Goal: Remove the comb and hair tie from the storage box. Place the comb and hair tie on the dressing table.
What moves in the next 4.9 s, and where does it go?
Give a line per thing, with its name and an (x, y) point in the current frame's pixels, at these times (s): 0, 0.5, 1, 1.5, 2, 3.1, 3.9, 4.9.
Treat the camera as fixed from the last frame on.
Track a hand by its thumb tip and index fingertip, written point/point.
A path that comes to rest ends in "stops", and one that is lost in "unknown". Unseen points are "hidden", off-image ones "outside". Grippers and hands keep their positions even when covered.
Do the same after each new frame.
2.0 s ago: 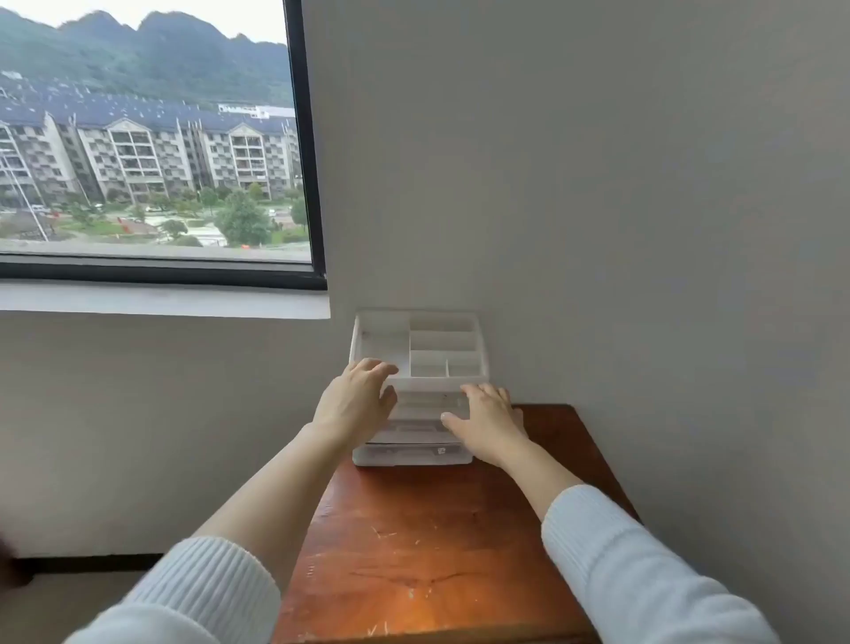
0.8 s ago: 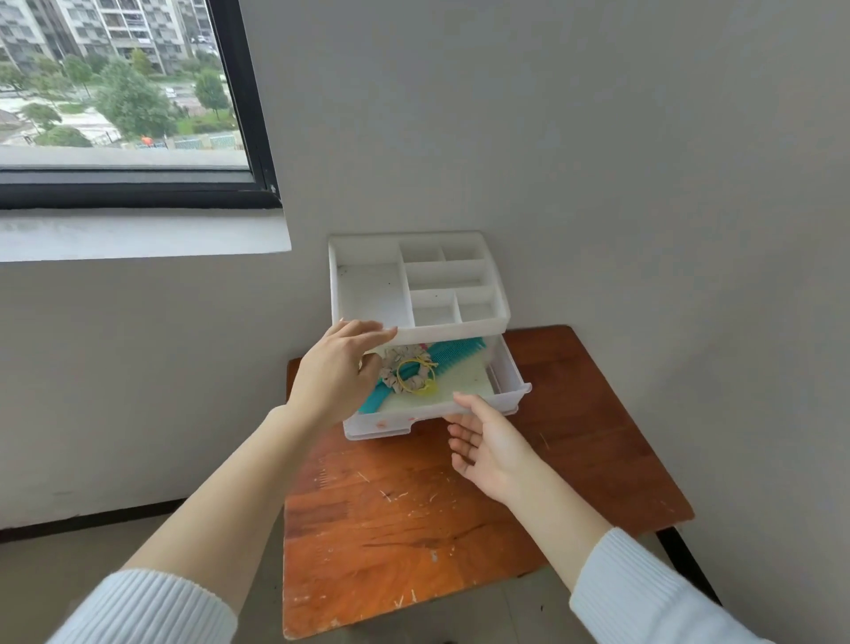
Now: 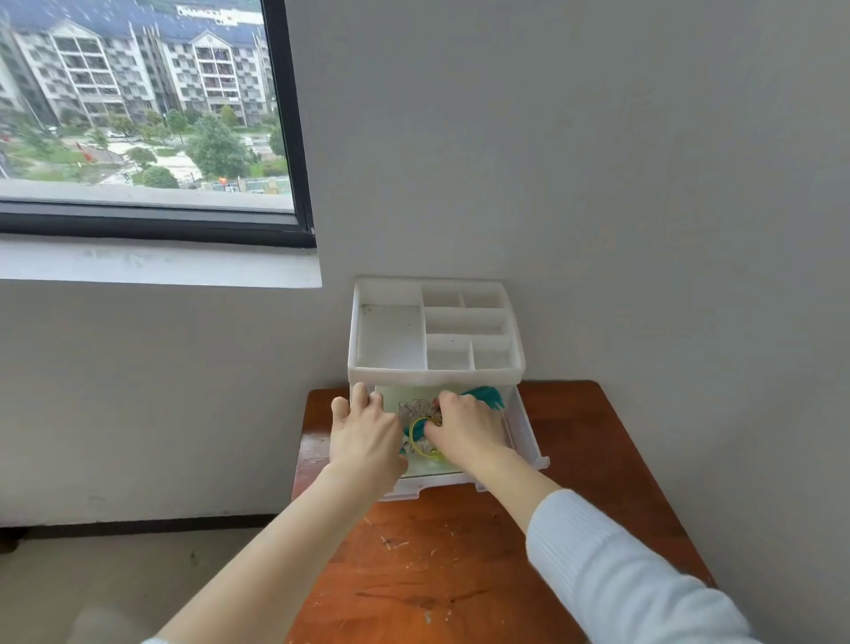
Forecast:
teal wide-tooth comb: (428, 424) (438, 414) (438, 421) outside hidden hidden hidden hidden
bunch of grey and yellow hair ties: (422, 430) (460, 407) (457, 384) outside hidden hidden hidden hidden
left hand: (399, 449)/(382, 437) (416, 435)/(398, 431) (397, 413)/(390, 433) outside unknown
right hand: (424, 419)/(436, 410) (467, 397)/(472, 391) (461, 376)/(468, 372) (194, 588)/(186, 591) unknown

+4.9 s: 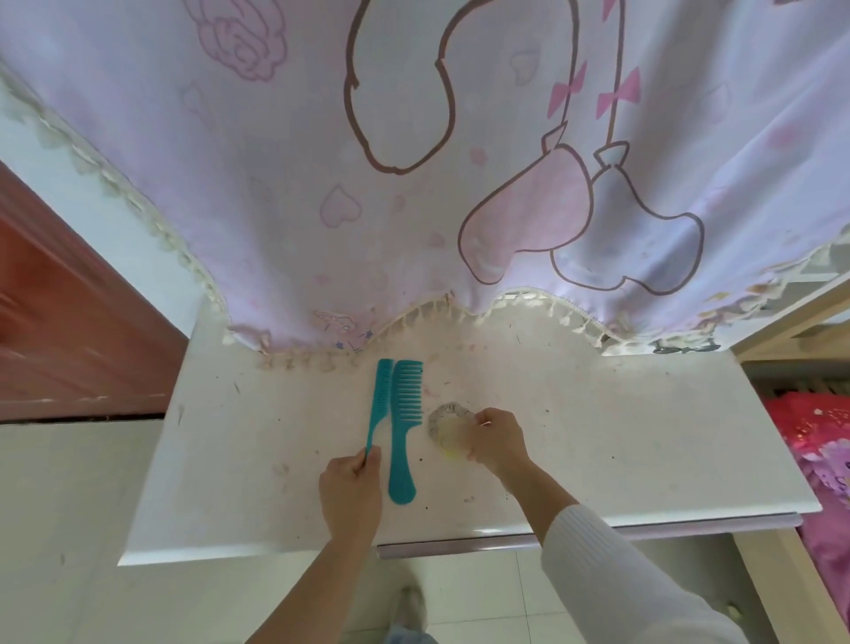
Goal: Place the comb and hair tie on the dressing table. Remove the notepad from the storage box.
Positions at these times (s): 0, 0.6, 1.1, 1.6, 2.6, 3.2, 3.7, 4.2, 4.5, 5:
left hand: (373, 448)/(375, 482) (376, 434)/(374, 425) outside unknown
right hand: (465, 435)/(468, 433) (479, 445)/(496, 436) outside unknown

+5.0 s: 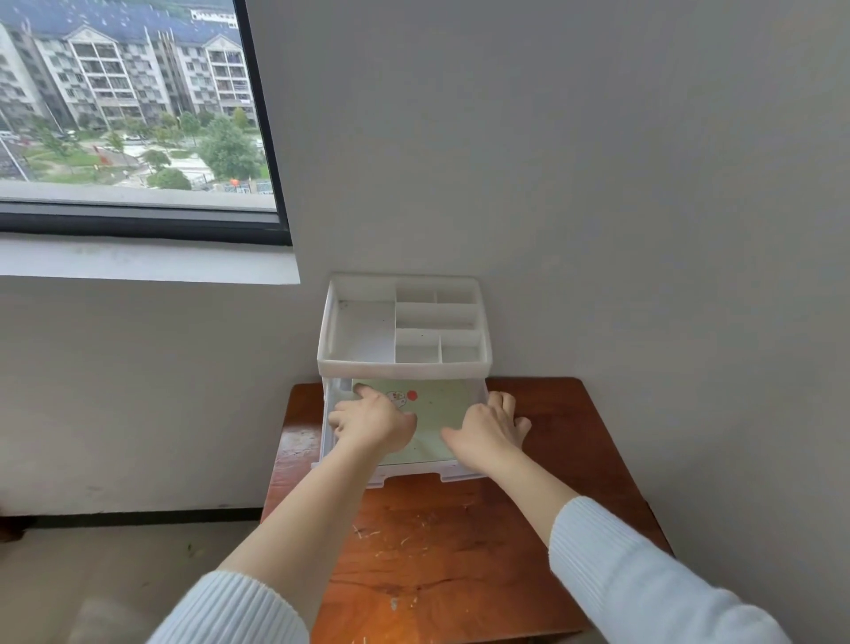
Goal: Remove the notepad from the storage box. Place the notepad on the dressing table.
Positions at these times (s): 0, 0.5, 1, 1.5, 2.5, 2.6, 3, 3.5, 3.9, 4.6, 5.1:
green cartoon notepad: (418, 420) (424, 419) (418, 415) (419, 427) (407, 415) (394, 430) outside hidden hidden hidden hidden
left hand: (405, 412)/(348, 388) (415, 392)/(349, 395) (355, 403)/(365, 402) (357, 424)/(358, 424) (353, 418)/(357, 403) (337, 438)/(339, 425) outside unknown
right hand: (446, 426)/(467, 421) (442, 427)/(466, 417) (447, 426)/(469, 418) (475, 418)/(499, 448) (458, 422)/(453, 418) (445, 431)/(440, 427) (311, 593)/(306, 599) unknown

